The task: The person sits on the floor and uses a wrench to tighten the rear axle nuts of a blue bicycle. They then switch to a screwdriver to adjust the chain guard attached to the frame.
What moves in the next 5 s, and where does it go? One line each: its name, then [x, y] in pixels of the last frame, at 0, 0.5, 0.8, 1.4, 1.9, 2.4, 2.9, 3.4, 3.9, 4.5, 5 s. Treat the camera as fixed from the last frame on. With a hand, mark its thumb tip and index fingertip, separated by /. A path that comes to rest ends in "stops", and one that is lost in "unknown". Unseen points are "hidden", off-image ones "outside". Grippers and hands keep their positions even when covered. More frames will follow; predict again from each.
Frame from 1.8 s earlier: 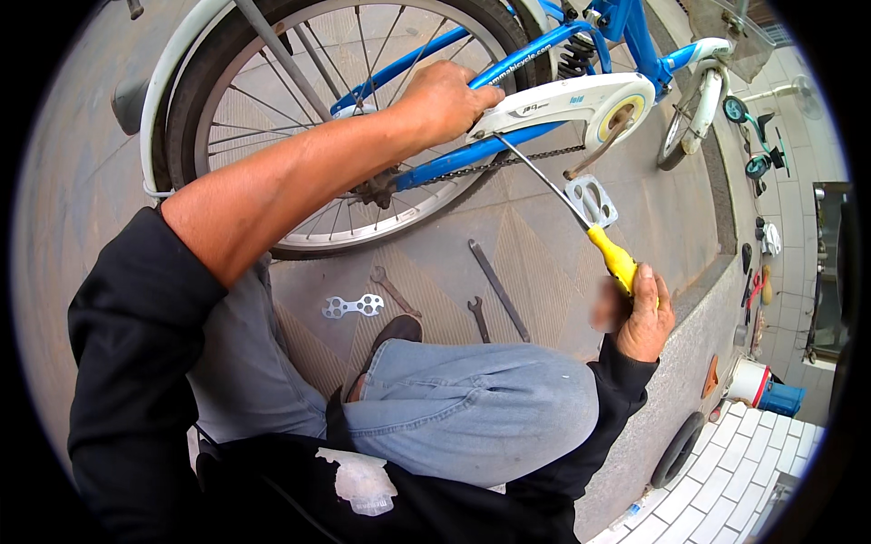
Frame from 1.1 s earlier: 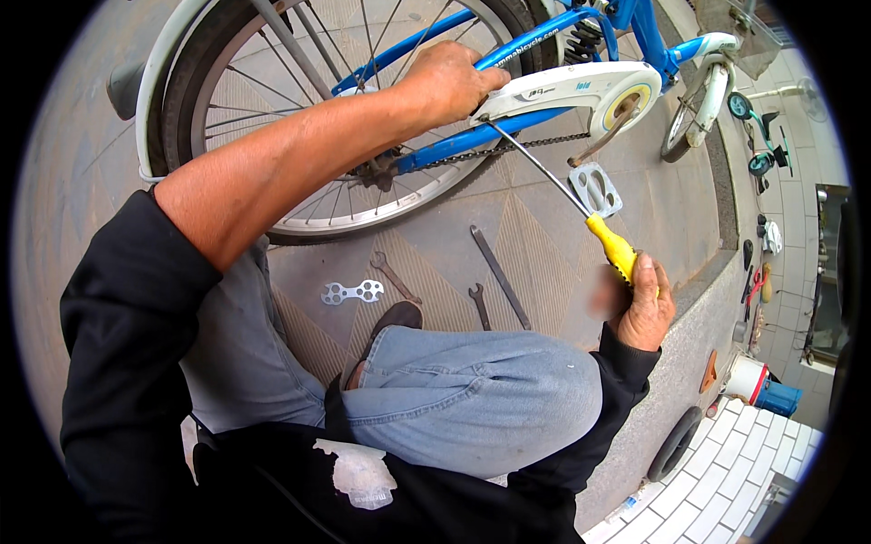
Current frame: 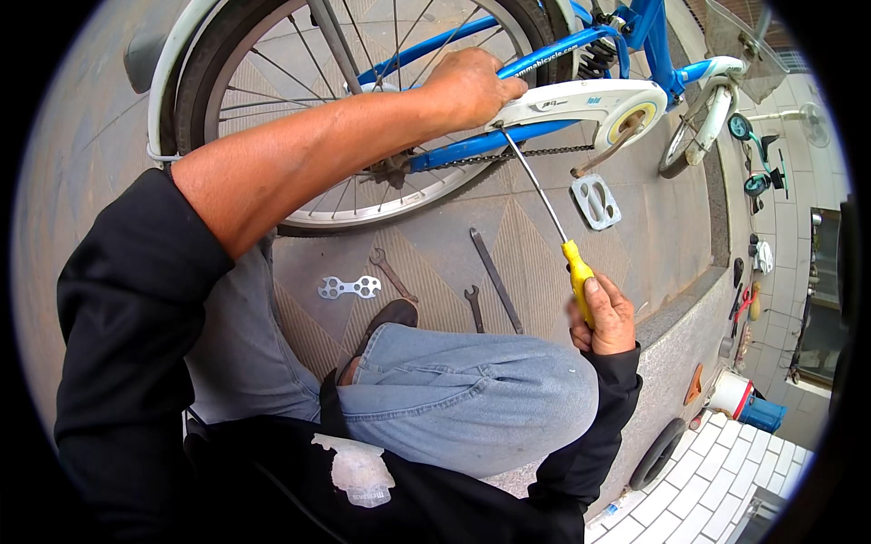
right hand: [590, 281]/[575, 271] [587, 279]/[582, 268] [584, 283]/[589, 264] [608, 270]/[581, 270] [589, 273]/[575, 273] [590, 275]/[588, 266] [596, 271]/[585, 264] [610, 268]/[584, 262] [594, 270]/[582, 264] [594, 273]/[583, 265] [583, 277]/[582, 262]

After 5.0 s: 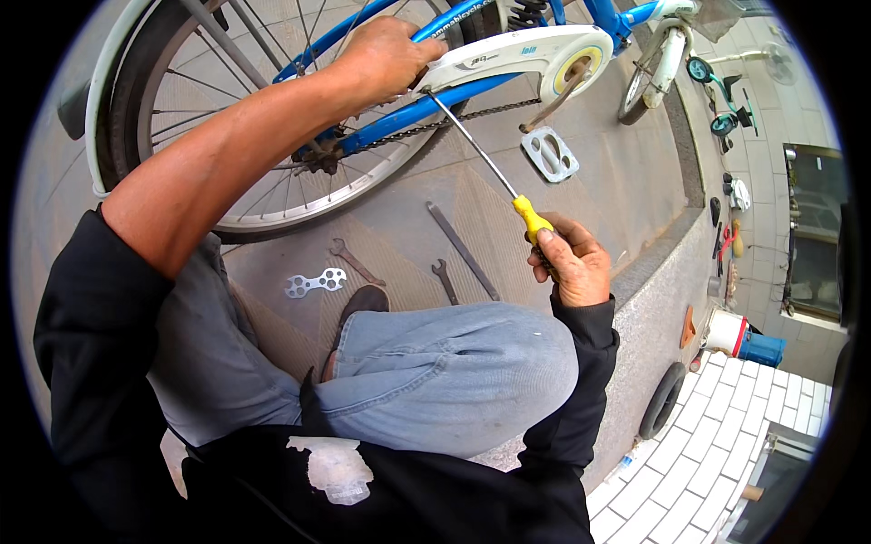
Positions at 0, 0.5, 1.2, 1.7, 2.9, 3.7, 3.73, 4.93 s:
right hand: [543, 233]/[540, 218] [547, 224]/[526, 230] [560, 219]/[534, 227] [583, 215]/[537, 219] [584, 220]/[550, 216] [572, 221]/[552, 215] [571, 221]/[554, 214] [576, 219]/[563, 213]

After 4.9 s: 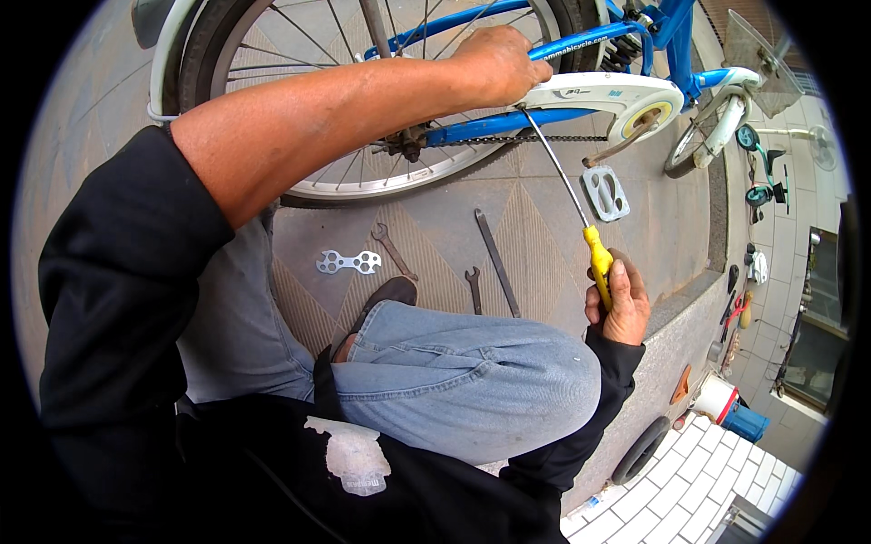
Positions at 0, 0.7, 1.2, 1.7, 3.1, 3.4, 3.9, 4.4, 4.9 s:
yellow-handled screwdriver: [591, 234] [591, 232] [593, 231] [590, 234] [583, 237] [575, 241] stops
right hand: [624, 261]/[609, 251] [630, 262]/[612, 252] [624, 264]/[615, 252] [625, 262]/[611, 252] [613, 266]/[602, 258] [618, 274]/[578, 266] [609, 275]/[576, 267] [607, 275]/[590, 264] [615, 276]/[592, 268]

